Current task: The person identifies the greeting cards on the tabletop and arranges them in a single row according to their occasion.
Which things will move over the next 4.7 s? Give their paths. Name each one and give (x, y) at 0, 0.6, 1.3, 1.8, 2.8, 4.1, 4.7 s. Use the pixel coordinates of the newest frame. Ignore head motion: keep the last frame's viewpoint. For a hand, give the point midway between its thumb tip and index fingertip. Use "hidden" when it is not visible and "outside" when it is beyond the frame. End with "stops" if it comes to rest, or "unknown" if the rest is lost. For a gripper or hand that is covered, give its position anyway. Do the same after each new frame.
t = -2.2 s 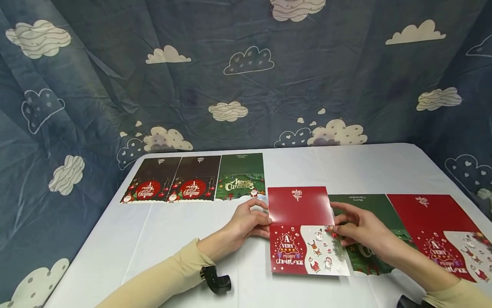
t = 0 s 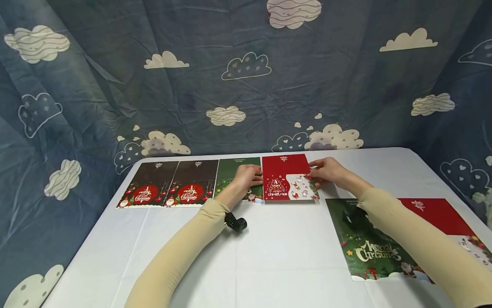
left hand: (268, 170) (267, 169) (266, 168) (270, 170) (312, 199) (346, 223) (352, 223)
right hand: (315, 170) (316, 170) (316, 169) (330, 166) (388, 188) (405, 227) (405, 226)

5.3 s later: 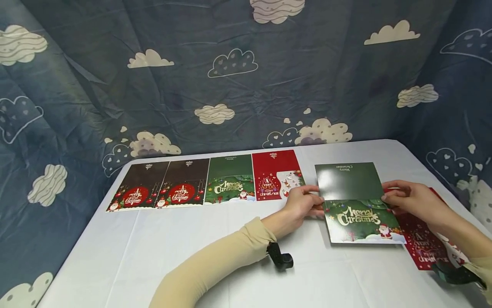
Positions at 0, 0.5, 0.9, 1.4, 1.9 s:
green Merry Christmas card: (355, 201) (341, 180) (333, 171) (327, 169) (327, 169)
left hand: (329, 195) (315, 178) (307, 167) stops
right hand: (386, 191) (369, 170) (359, 161) (356, 159) (356, 159)

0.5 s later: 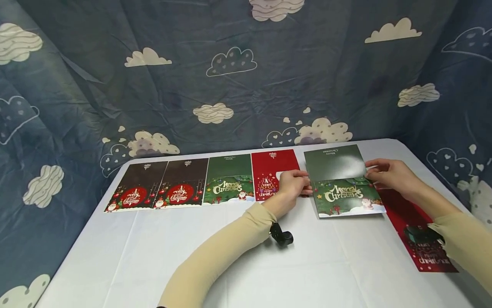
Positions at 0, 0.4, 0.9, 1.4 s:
green Merry Christmas card: (341, 180) (332, 171) (327, 169) (326, 169)
left hand: (315, 178) (307, 167) stops
right hand: (369, 170) (359, 161) (356, 158) (356, 159)

